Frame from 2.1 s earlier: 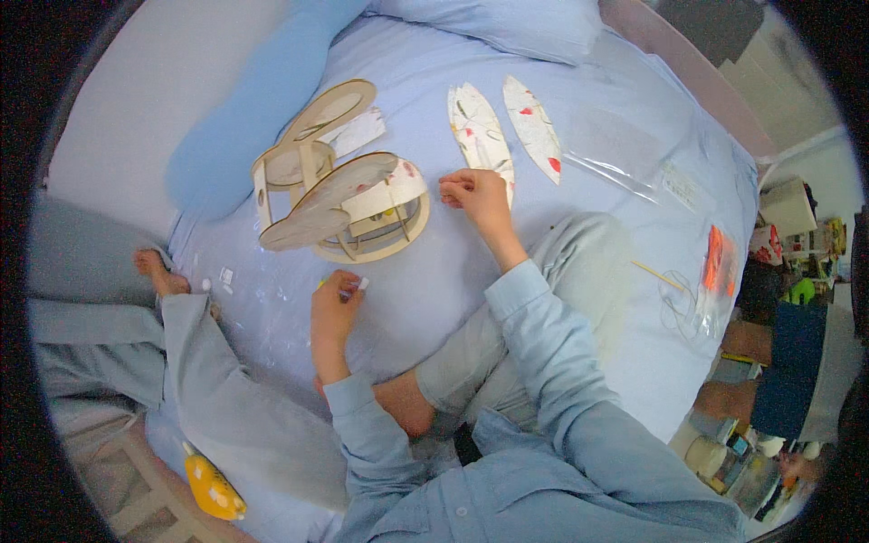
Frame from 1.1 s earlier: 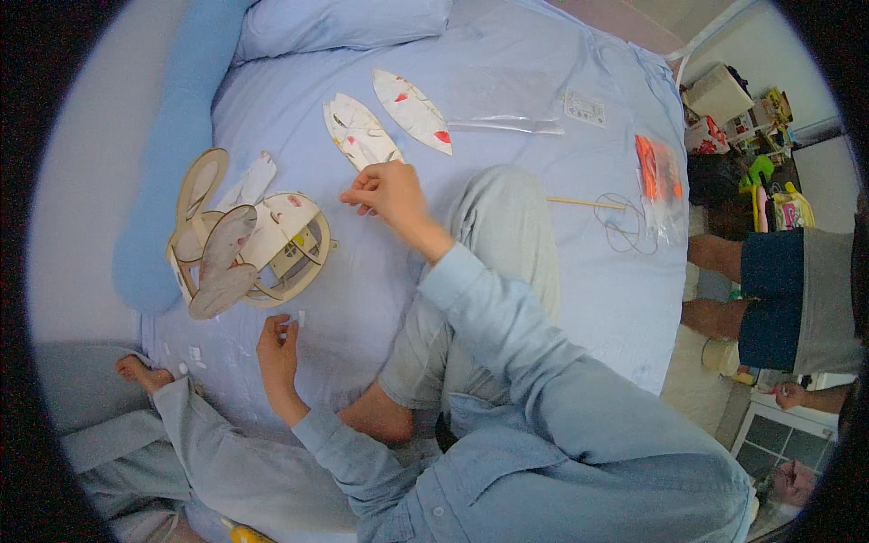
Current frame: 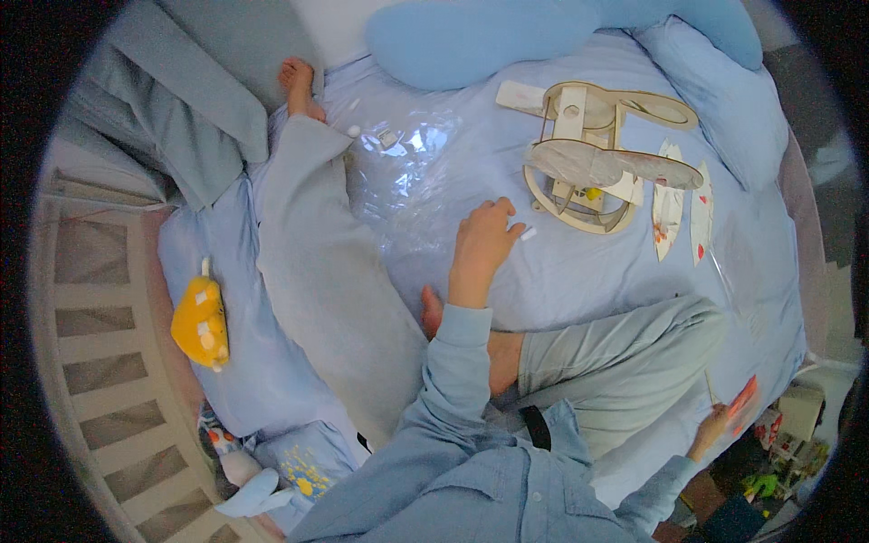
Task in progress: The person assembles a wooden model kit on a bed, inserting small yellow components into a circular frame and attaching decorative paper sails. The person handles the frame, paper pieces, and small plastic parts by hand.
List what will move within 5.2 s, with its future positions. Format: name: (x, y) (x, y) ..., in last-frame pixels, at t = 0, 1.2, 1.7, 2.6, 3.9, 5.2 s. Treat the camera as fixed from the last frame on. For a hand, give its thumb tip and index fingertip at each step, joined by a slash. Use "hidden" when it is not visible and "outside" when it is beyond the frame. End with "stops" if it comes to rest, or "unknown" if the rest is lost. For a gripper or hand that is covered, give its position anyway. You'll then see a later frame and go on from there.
thin string: hidden (541, 282) (531, 292) (577, 275) stops
large clear plastic bag: (405, 170) (405, 170) (405, 170) (424, 198) (439, 206) (434, 213)
packet of wooden wheels and dowels: hidden (328, 164) (328, 164) (328, 164) (357, 182) (353, 184)
small white ball: (353, 132) (353, 132) (353, 132) (353, 132) (396, 158) (387, 157)
left hand: (518, 226)/(507, 214) (416, 209)/(431, 224) (424, 242)/(419, 235) (414, 209)/(384, 197) (383, 194)/(380, 197) (378, 195)/(375, 196)
right hand: (718, 404)/(716, 408) (680, 241)/(659, 255) (628, 266)/(627, 272) (491, 286)/(496, 289) (491, 233)/(501, 216) (490, 224)/(497, 215)

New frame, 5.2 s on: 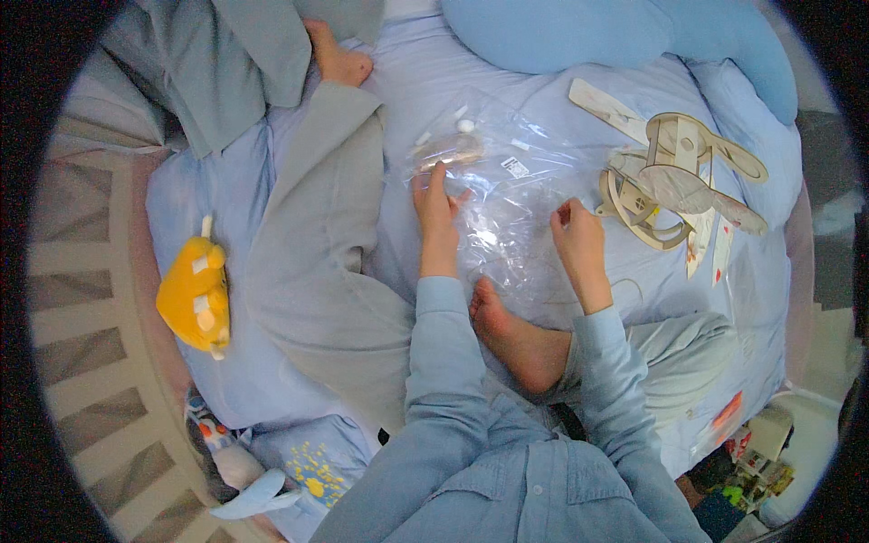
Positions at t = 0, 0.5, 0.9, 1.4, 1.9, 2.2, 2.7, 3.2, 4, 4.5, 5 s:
large clear plastic bag: (500, 197) (493, 203) (500, 192) (500, 195) (494, 181) (494, 186) (498, 191) (477, 143) (488, 148) stops
packet of wooden wheels and dowels: (445, 149) (432, 144) (418, 145) (412, 147) (405, 143) (415, 146) (436, 164) (574, 204) (733, 283) (797, 335) (780, 343)
small white ball: (466, 126) (456, 124) (448, 123) (449, 130) hidden hidden hidden hidden hidden (779, 359) hidden
left hand: (440, 166)/(427, 165) (423, 163)/(421, 163) (405, 166)/(410, 159) (411, 170)/(412, 162) (419, 174)/(418, 168) (419, 174)/(424, 167) (412, 172)/(413, 161) (398, 97)/(406, 85) (606, 274)/(594, 241) (664, 288)/(672, 264) (643, 279)/(654, 260)
right hand: (554, 219)/(561, 211) (558, 232)/(562, 213) (584, 222)/(603, 217) (513, 191)/(504, 168) (458, 134)/(455, 123) (458, 142)/(453, 127) (479, 152)/(489, 143) (593, 234)/(593, 215) (641, 313)/(660, 288) (672, 343)/(689, 317) (665, 329)/(671, 318)

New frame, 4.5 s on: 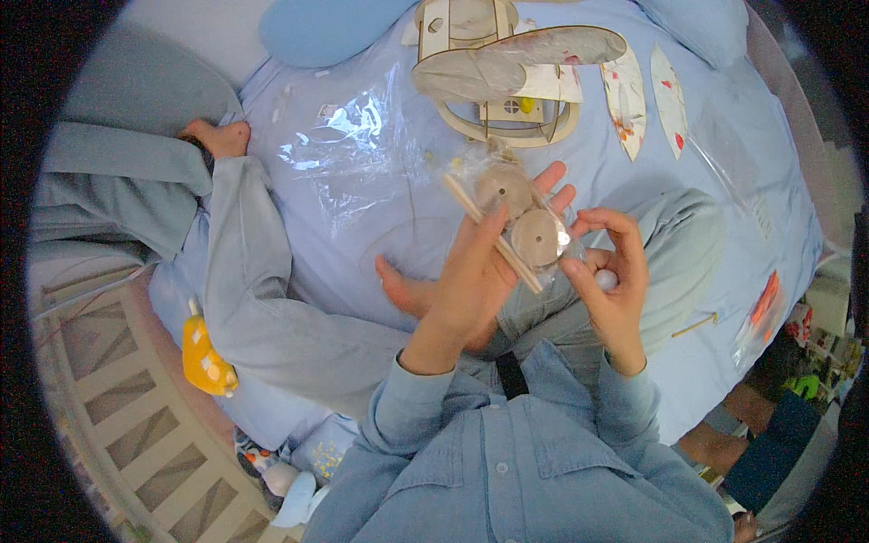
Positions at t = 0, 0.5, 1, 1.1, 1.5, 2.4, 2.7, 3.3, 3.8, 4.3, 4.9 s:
packet of wooden wheels and dowels: (513, 214) (491, 223) (464, 234) (462, 234) (460, 232) (450, 236) (457, 241) (458, 252) (456, 240) (521, 283) (502, 284)
left hand: (496, 200)/(522, 161) (462, 203)/(496, 169) (457, 229)/(467, 194) (456, 230)/(465, 193) (453, 244)/(459, 189) (440, 256)/(440, 189) (458, 275)/(447, 191) (465, 288)/(453, 207) (473, 266)/(438, 211) (483, 289)/(497, 244) (496, 253)/(498, 250)
right hand: (561, 260)/(583, 217) (559, 243)/(563, 225) (509, 265)/(520, 256) (507, 263)/(518, 254) (510, 263)/(520, 262) (512, 252)/(508, 250) (513, 260)/(505, 272) (523, 273)/(508, 274) (531, 240)/(509, 245) (556, 234)/(553, 235) (521, 256)/(528, 242)

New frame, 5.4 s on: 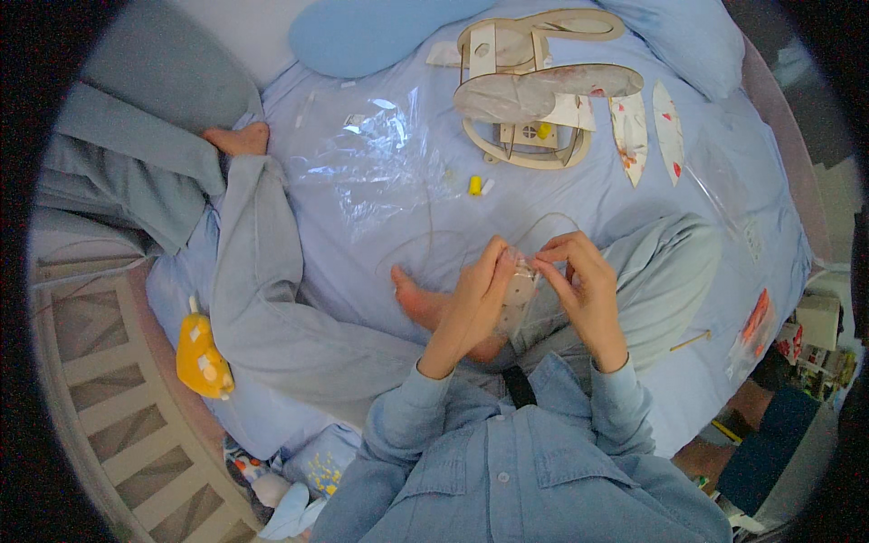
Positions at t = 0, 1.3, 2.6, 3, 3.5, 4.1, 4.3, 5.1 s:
packet of wooden wheels and dowels: (515, 296) (506, 298) (497, 312) (491, 310) (500, 288) (470, 277) (462, 265) (461, 265)
left hand: (510, 255)/(510, 259) (504, 255)/(498, 264) (499, 258)/(502, 266) (485, 255)/(491, 258) (496, 260)/(488, 254) (464, 247)/(468, 248) (454, 241)/(452, 236) (454, 240)/(461, 236)
right hand: (541, 268)/(548, 256) (534, 276)/(541, 269) (524, 295)/(526, 286) (519, 293)/(524, 278) (534, 289)/(532, 279) (534, 282)/(527, 269) (571, 238)/(556, 227) (741, 233)/(723, 185)

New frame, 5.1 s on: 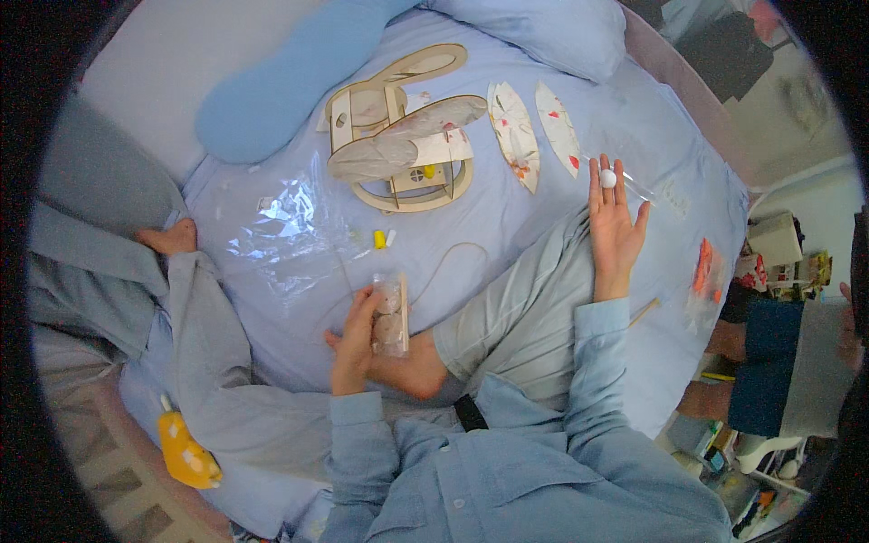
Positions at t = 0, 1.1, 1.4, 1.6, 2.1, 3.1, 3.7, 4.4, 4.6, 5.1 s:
packet of wooden wheels and dowels: (390, 315) (399, 298) (385, 279) (381, 282) (383, 275) (399, 266) (418, 271) (415, 275) (426, 277) (434, 276)
small white ball: (607, 178) (483, 147) stops
left hand: (376, 294)/(384, 288) (402, 295)/(393, 273) (386, 291)/(375, 270) (389, 289)/(374, 268) (399, 278)/(380, 259) (381, 275)/(371, 257) (417, 274)/(395, 256) (385, 272)/(399, 261) (392, 271)/(407, 263) (397, 273)/(413, 256)
right hand: (651, 200)/(619, 162) (470, 201)/(474, 197) (403, 286)/(417, 266) (405, 276)/(417, 263) (422, 268)/(425, 263) (422, 263)/(416, 253) (428, 263)/(432, 265) (456, 252)/(447, 254) (446, 270)/(437, 261) (443, 279)/(433, 264)

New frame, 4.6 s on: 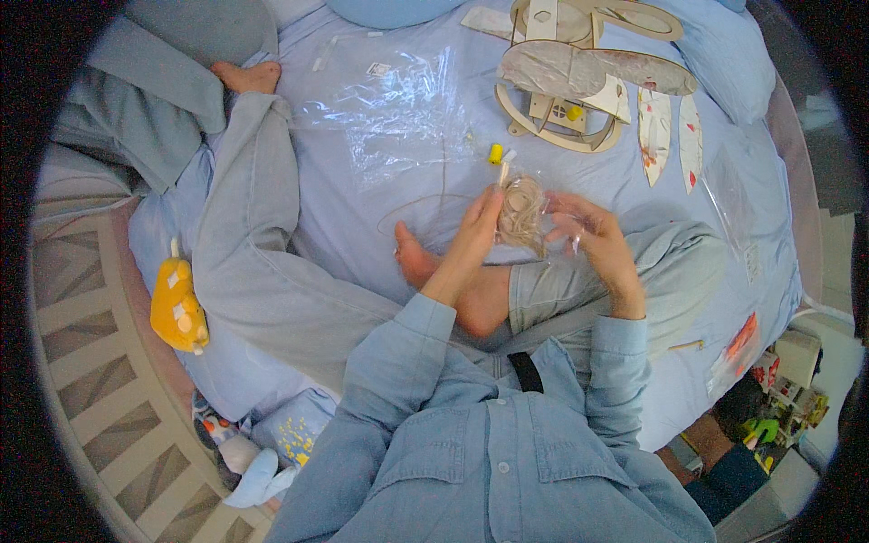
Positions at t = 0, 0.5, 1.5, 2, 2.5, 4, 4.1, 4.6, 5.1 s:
packet of wooden wheels and dowels: (521, 212) (532, 215) (535, 215) (539, 215) (471, 181) (329, 90) stops
left hand: (495, 190)/(508, 189) (507, 194)/(525, 185) (510, 198)/(525, 199) (498, 189)/(518, 187) (441, 160)/(461, 147) (327, 91)/(334, 92) (223, 17)/(233, 21) (268, 97)/(253, 61) (271, 107)/(218, 95)
right hand: (560, 215)/(550, 202) (553, 222)/(543, 202) (559, 209)/(544, 193) (568, 207)/(553, 189) (595, 196)/(588, 185) (540, 228)/(547, 222) (538, 225)/(544, 217) (539, 212)/(540, 202) (593, 220)/(600, 206)

